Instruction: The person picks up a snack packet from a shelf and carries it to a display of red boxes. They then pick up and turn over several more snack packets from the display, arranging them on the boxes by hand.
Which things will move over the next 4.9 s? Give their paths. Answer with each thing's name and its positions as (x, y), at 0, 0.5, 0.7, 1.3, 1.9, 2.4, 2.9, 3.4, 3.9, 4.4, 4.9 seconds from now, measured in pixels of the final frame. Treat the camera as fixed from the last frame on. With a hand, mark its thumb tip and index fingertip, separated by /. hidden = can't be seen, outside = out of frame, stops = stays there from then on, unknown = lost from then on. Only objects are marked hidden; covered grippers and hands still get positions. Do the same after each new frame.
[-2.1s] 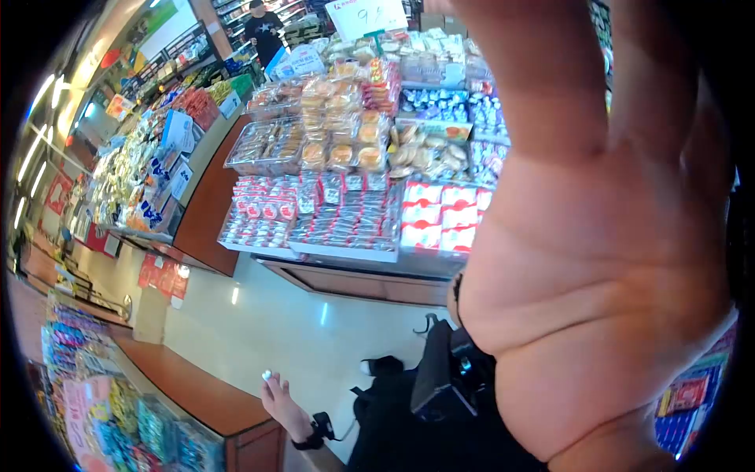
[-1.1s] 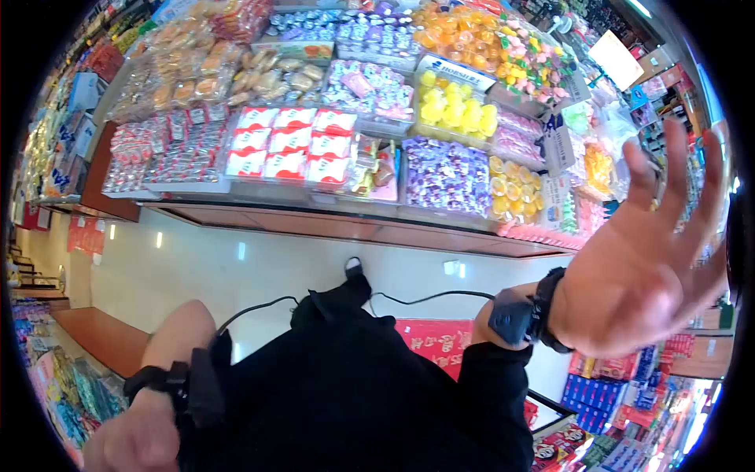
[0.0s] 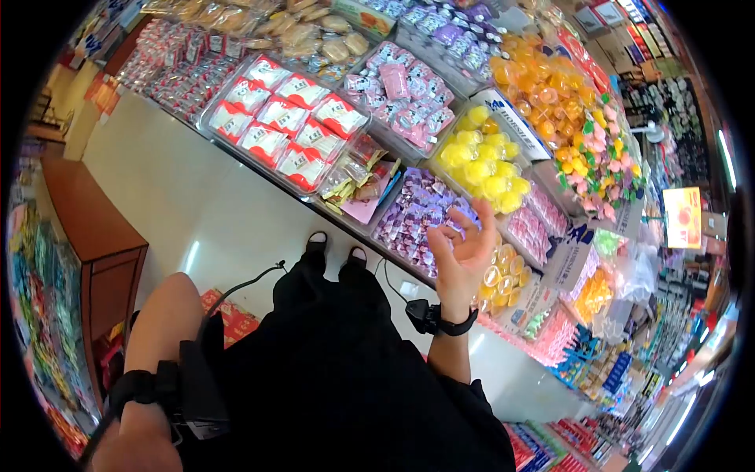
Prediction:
red and white snack packet: (340, 116) (340, 116) (340, 116) (340, 116) (341, 125) (359, 243) (316, 364) outside outside outside outside
right hand: (430, 229)/(481, 197) (388, 231)/(406, 184) (366, 190)/(382, 158) (346, 125)/(358, 121) (353, 140)/(360, 133) (370, 243)/(361, 234) (318, 350)/(310, 343) outside/(337, 468) outside outside outside

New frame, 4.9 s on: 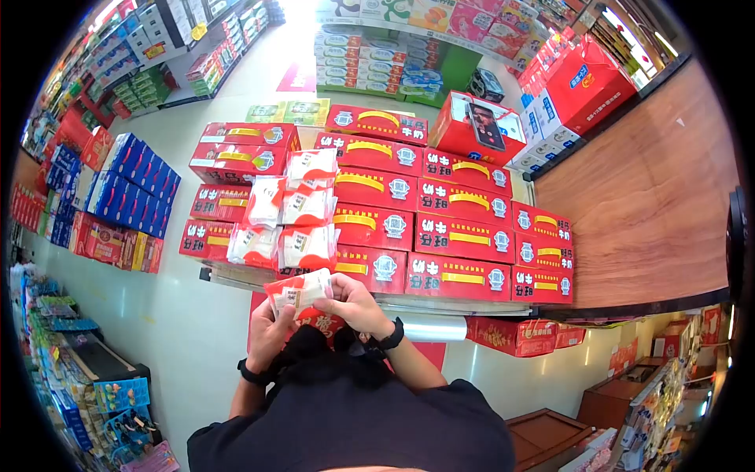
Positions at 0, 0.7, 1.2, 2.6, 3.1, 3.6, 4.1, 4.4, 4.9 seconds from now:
red and white snack packet: (298, 293) (262, 197) (256, 185) (352, 317) hidden hidden hidden hidden hidden
left hand: (291, 301)/(294, 300) (256, 224)/(259, 217) (256, 220)/(260, 213) (407, 439)/(424, 425) outside (552, 454)/(556, 451) outside unknown
right hand: (318, 298)/(313, 280) (298, 232)/(301, 222) (301, 222)/(305, 220) (438, 440)/(449, 432) outside outside unknown

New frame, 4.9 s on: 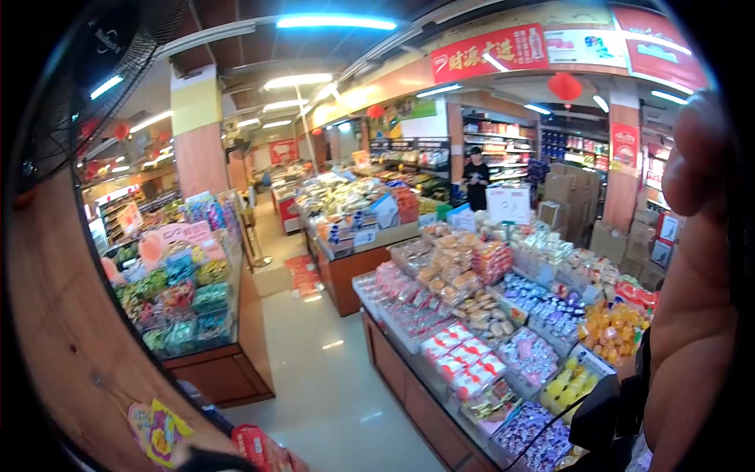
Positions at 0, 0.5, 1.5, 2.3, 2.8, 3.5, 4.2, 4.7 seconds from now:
red and white snack packet: (433, 349) (433, 349) (433, 349) (433, 349) (427, 347) (428, 361) outside hidden
left hand: (218, 471)/(266, 447) outside/(315, 457) (376, 350)/(386, 340) (434, 339)/(435, 340) (432, 344)/(430, 334) (423, 360)/(418, 359) outside unknown
right hand: (564, 167)/(584, 104) (574, 168)/(590, 111) (545, 202)/(549, 150) (446, 335)/(453, 329) (441, 352)/(444, 350) (433, 346)/(432, 342) outside unknown

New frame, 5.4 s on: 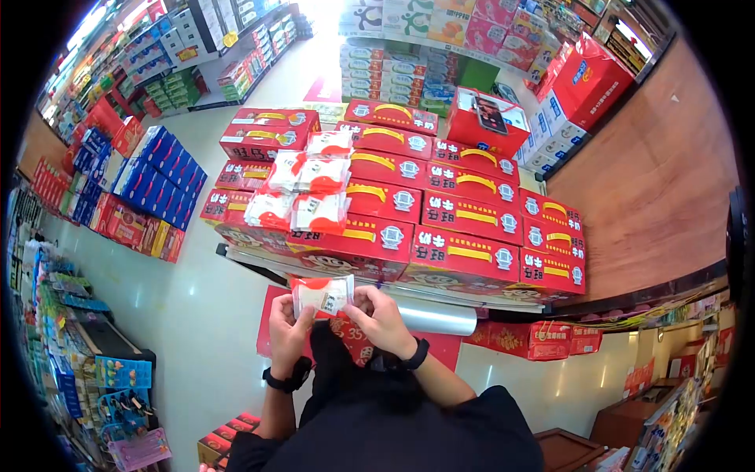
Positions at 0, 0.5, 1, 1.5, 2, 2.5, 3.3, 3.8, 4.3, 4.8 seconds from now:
red and white snack packet: (322, 296) (270, 210) stops
left hand: (309, 302)/(300, 293) (258, 216)/(249, 205) (258, 209)/(251, 199) (292, 263)/(284, 253) outside outside outside outside outside outside
right hand: (346, 306)/(349, 292) (287, 220)/(295, 213) (282, 211)/(293, 203) (345, 297)/(351, 309) outside outside outside outside outside outside

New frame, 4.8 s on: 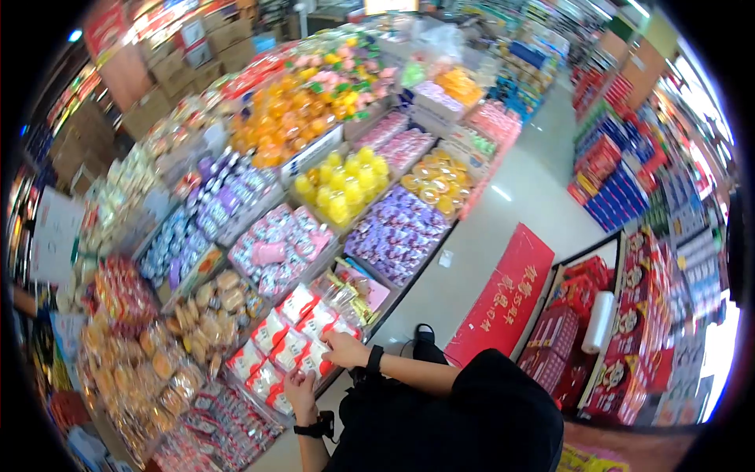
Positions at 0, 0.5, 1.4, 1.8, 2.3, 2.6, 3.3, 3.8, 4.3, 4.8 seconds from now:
red and white snack packet: (314, 360) (429, 311) (577, 248) (609, 224) (643, 247) (658, 260) (661, 271) (661, 270) hidden hidden
left hand: (310, 369)/(298, 364) (419, 311)/(412, 309) (578, 239)/(573, 243) (608, 218)/(605, 218) (641, 237)/(639, 236) (657, 249)/(656, 251) (657, 264)/(655, 270) (653, 262)/(652, 266) (634, 263)/(632, 266) (594, 250)/(592, 253)
right hand: (324, 352)/(325, 340) (447, 308)/(446, 300) (583, 246)/(575, 252) (617, 227)/(610, 227) (644, 255)/(642, 256) (656, 270)/(655, 271) (660, 281)/(659, 283) (656, 280)/(655, 282) (634, 266)/(631, 270) (596, 248)/(594, 252)

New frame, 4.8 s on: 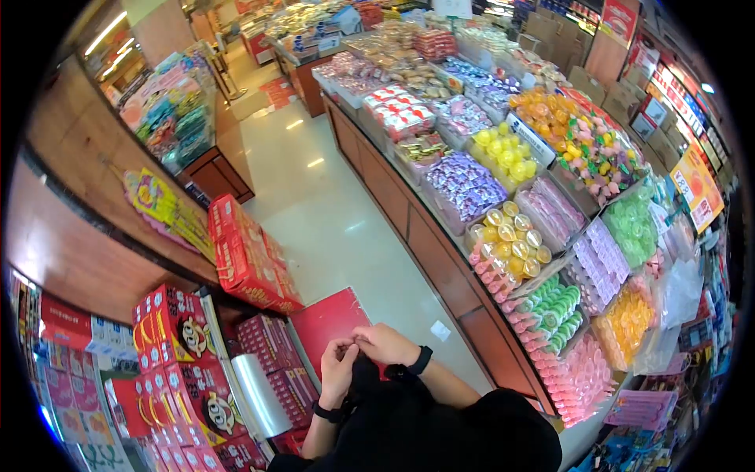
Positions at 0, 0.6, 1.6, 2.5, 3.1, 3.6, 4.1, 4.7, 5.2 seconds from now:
red and white snack packet: (396, 106) (396, 106) (396, 106) (397, 105) (404, 106) (401, 165) (390, 261) (419, 410) outside
left hand: (354, 343)/(352, 339) (331, 225)/(328, 223) (365, 116)/(365, 117) (392, 103)/(392, 105) (401, 100)/(403, 103) (408, 157)/(402, 170) (406, 253)/(396, 264) (439, 415)/(423, 405) outside
right hand: (356, 340)/(352, 336) (333, 224)/(332, 224) (376, 104)/(380, 105) (398, 106)/(408, 110) (409, 103)/(411, 109) (402, 159)/(405, 166) (383, 280)/(386, 273) (397, 432)/(410, 421) outside

